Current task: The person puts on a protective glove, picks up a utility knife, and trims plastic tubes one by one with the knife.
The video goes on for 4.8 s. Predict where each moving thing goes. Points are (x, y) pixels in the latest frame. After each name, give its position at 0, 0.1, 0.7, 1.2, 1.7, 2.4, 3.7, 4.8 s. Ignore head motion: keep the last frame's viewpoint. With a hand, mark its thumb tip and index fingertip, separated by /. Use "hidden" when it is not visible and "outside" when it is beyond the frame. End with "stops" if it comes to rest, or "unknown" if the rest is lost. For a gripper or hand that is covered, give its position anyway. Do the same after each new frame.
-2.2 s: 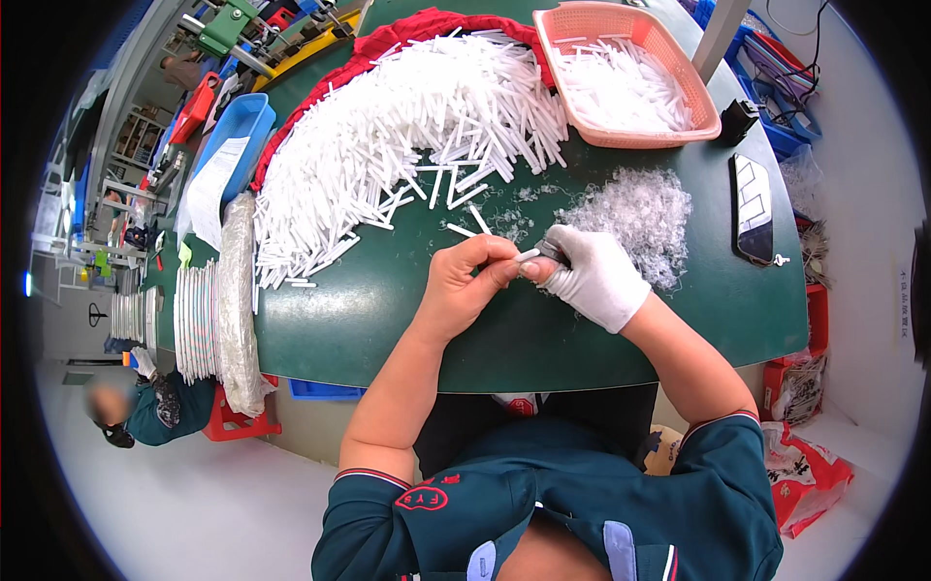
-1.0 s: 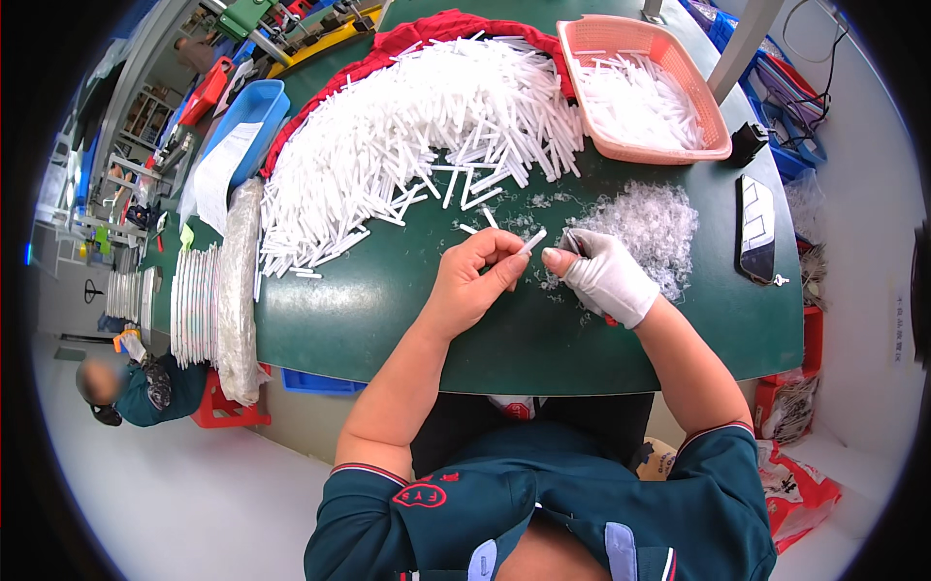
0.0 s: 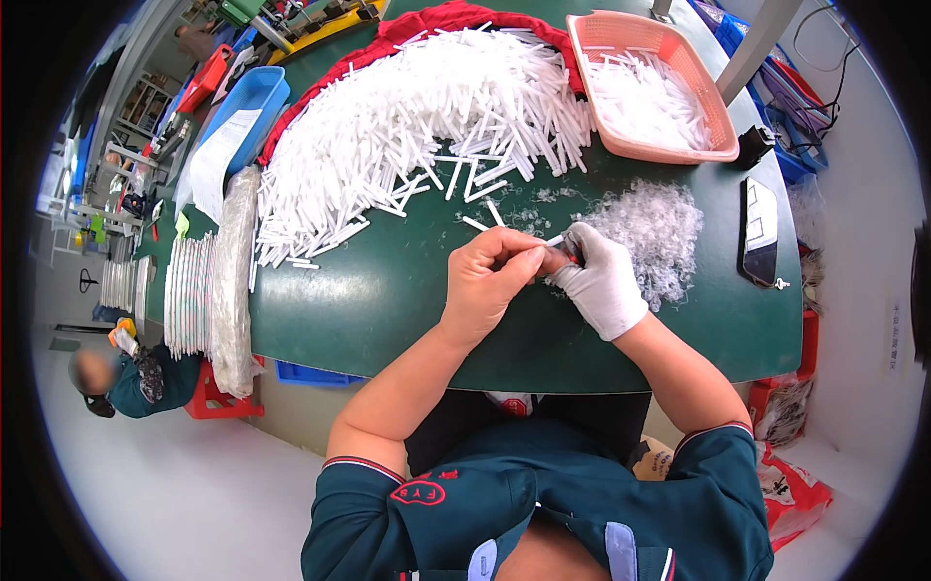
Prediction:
red utility knife: (573, 253) (572, 253) (583, 260) (578, 260) (574, 260) (577, 273) (572, 290) (575, 259)
white plastic tube: (548, 244) (550, 243) (555, 245) (547, 250) (547, 251) (532, 263) (524, 240) (544, 263)
left hand: (535, 253)/(541, 247) (532, 250)/(538, 248) (530, 252)/(533, 247) (529, 256)/(531, 255) (526, 256)/(526, 256) (544, 277)/(535, 254) (526, 249)/(534, 238) (535, 270)/(549, 277)
right hand: (539, 255)/(570, 258) (539, 255)/(570, 258) (543, 246)/(557, 264) (538, 252)/(546, 264) (535, 255)/(544, 266) (551, 241)/(552, 263) (549, 247)/(546, 265) (547, 263)/(577, 252)

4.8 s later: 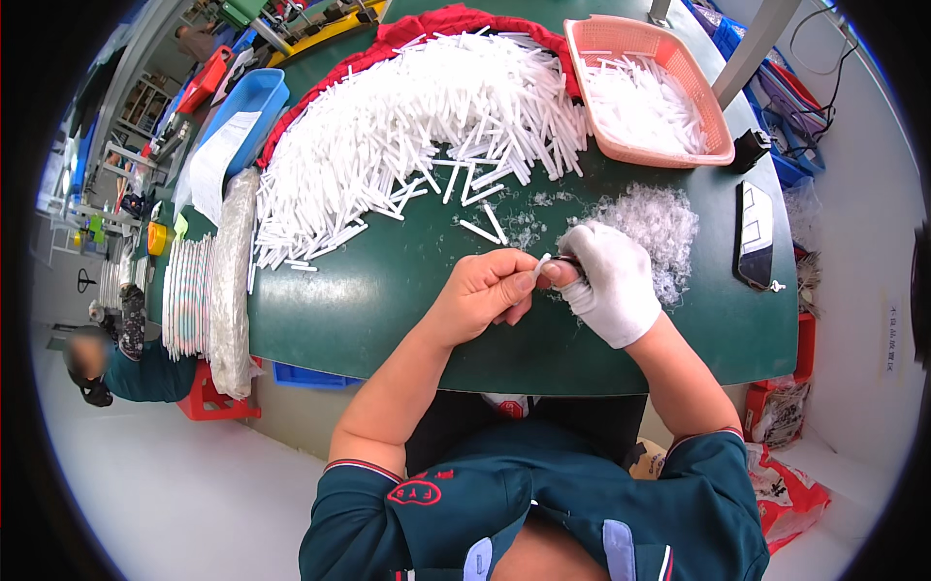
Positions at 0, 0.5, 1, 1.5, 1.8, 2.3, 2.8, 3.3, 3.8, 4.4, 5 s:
red utility knife: (570, 263) (592, 245) (588, 249) (591, 275) (683, 171) (550, 267) (520, 259) (530, 253) (530, 248) stops
white plastic tube: (540, 267) (529, 249) (524, 248) (549, 263) hidden hidden hidden hidden hidden hidden hidden
left hand: (531, 274)/(545, 281) (521, 254)/(535, 261) (515, 258)/(532, 255) (533, 271)/(547, 266) (522, 252)/(535, 247) (542, 262)/(550, 232) (513, 242)/(534, 235) (533, 263)/(535, 246) (528, 259)/(529, 237) (528, 258)/(537, 235) (529, 258)/(535, 232)
right hand: (543, 267)/(573, 257) (564, 238)/(578, 252) (557, 251)/(566, 246) (560, 248)/(560, 244) (662, 118)/(659, 121) (547, 217)/(524, 219) (540, 230)/(522, 226) (541, 232)/(541, 227) (540, 236)/(540, 228) (545, 232)/(539, 227) (547, 230)/(539, 225)

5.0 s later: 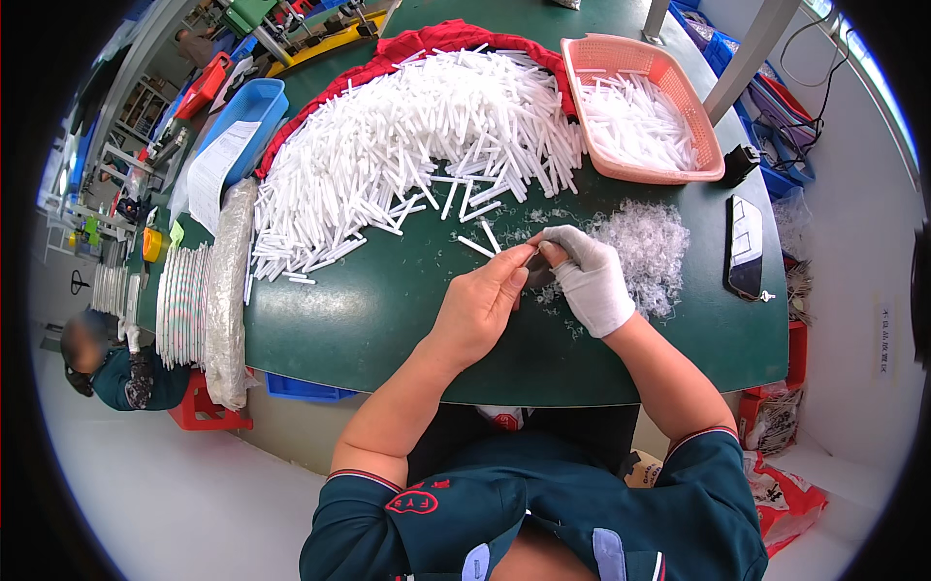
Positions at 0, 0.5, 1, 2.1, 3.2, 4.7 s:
red utility knife: (531, 259) (534, 263) (530, 257) (534, 262) (533, 260) (499, 279)
left hand: (526, 273)/(532, 248) (528, 277)/(534, 252) (521, 269)/(534, 249) (525, 274)/(536, 252) (524, 274)/(535, 251) (491, 253)/(490, 254)
right hand: (543, 245)/(536, 240) (543, 245)/(537, 242) (542, 246)/(534, 246) (544, 246)/(534, 244) (543, 246)/(531, 243) (514, 282)/(514, 268)

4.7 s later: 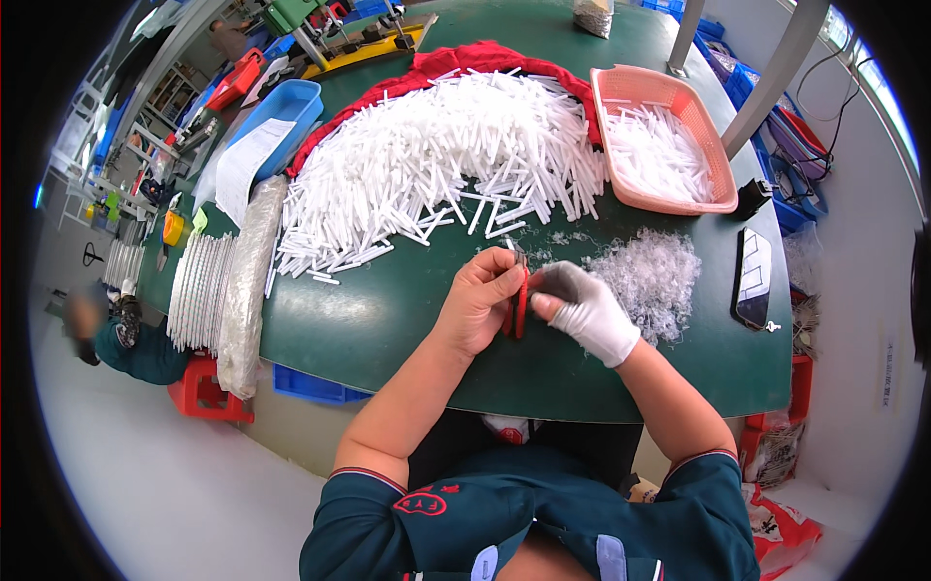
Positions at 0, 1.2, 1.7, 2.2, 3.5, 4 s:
red utility knife: (519, 293) (554, 270) (593, 273) (542, 353) (543, 338) (564, 326)
left hand: (514, 267)/(513, 269) (493, 248)/(511, 258) (458, 300)/(451, 294) (434, 325)/(418, 304) (492, 282)/(492, 258) (496, 275)/(490, 270)
right hand: (533, 297)/(534, 285) (556, 269)/(548, 288) (590, 264)/(578, 277) (544, 363)/(543, 355) (538, 352)/(529, 342) (556, 304)/(544, 297)

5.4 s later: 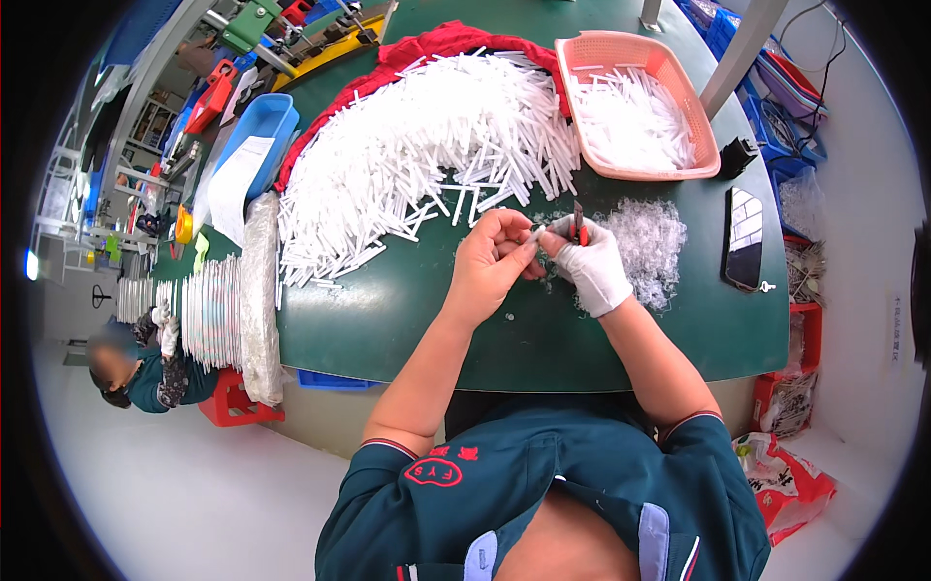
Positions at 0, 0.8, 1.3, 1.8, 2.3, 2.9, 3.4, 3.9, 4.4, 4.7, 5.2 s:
red utility knife: (579, 235) (583, 246) (600, 239) (583, 249) (577, 253) (579, 244) (577, 249) (566, 256) (562, 255) stops
white plastic tube: (535, 235) (539, 249) (544, 241) (523, 239) (524, 237) (516, 233) (523, 240) (535, 249) stops
left hand: (533, 246)/(528, 226) (529, 249)/(530, 238) (540, 257)/(541, 235) (524, 246)/(529, 235) (519, 242)/(528, 234) (512, 241)/(517, 237) (518, 244)/(518, 241) (529, 251)/(528, 248) stops
right hand: (542, 237)/(543, 234) (548, 247)/(546, 236) (569, 226)/(567, 234) (550, 240)/(549, 250) (545, 245)/(541, 258) (554, 248)/(559, 234) (555, 249)/(565, 232) (539, 263)/(562, 257) stops

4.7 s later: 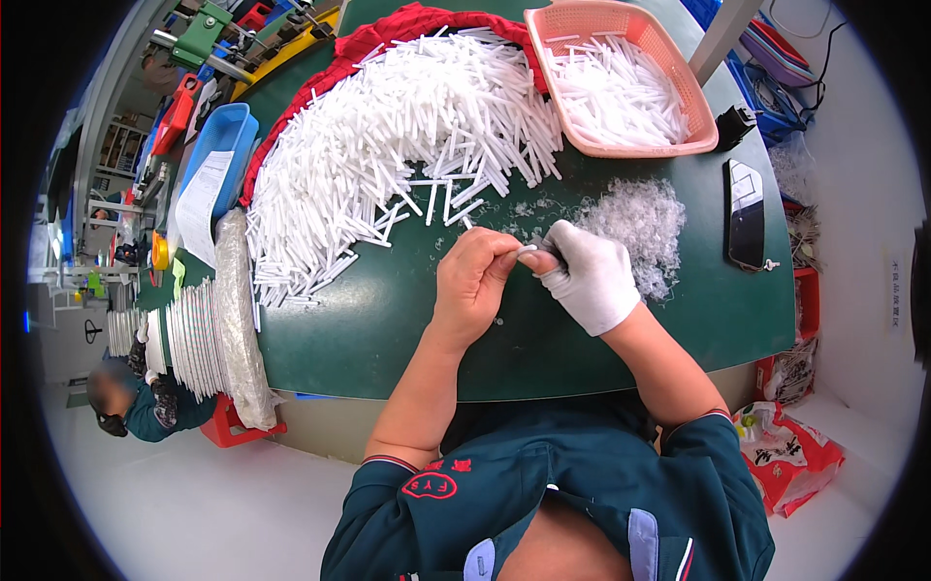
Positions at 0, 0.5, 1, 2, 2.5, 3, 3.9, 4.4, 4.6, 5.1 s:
red utility knife: (551, 248) (546, 245) (554, 244) (535, 248) (522, 254) (587, 241) (582, 240) (612, 227) (610, 230) (594, 242)
white plastic tube: (525, 250) (521, 242) (504, 234) (485, 218) (570, 61) hidden hidden hidden hidden hidden
white plastic tube: (467, 222) (467, 222) hidden hidden hidden (481, 244) (532, 223) (558, 211) (558, 216) (539, 226)
left hand: (516, 253)/(514, 249) (514, 249)/(512, 244) (501, 241)/(506, 239) (475, 215)/(477, 213) (569, 70)/(560, 58) (466, 242)/(476, 231) (528, 229)/(503, 222) (500, 230)/(493, 210) (502, 234)/(492, 207) (524, 247)/(519, 235)
right hand: (527, 254)/(558, 254) (523, 255)/(555, 258) (524, 250)/(550, 256) (506, 268)/(536, 264) (496, 275)/(518, 266) (544, 207)/(561, 225) (536, 231)/(536, 222) (584, 193)/(587, 192) (583, 193)/(583, 193) (564, 209)/(562, 208)

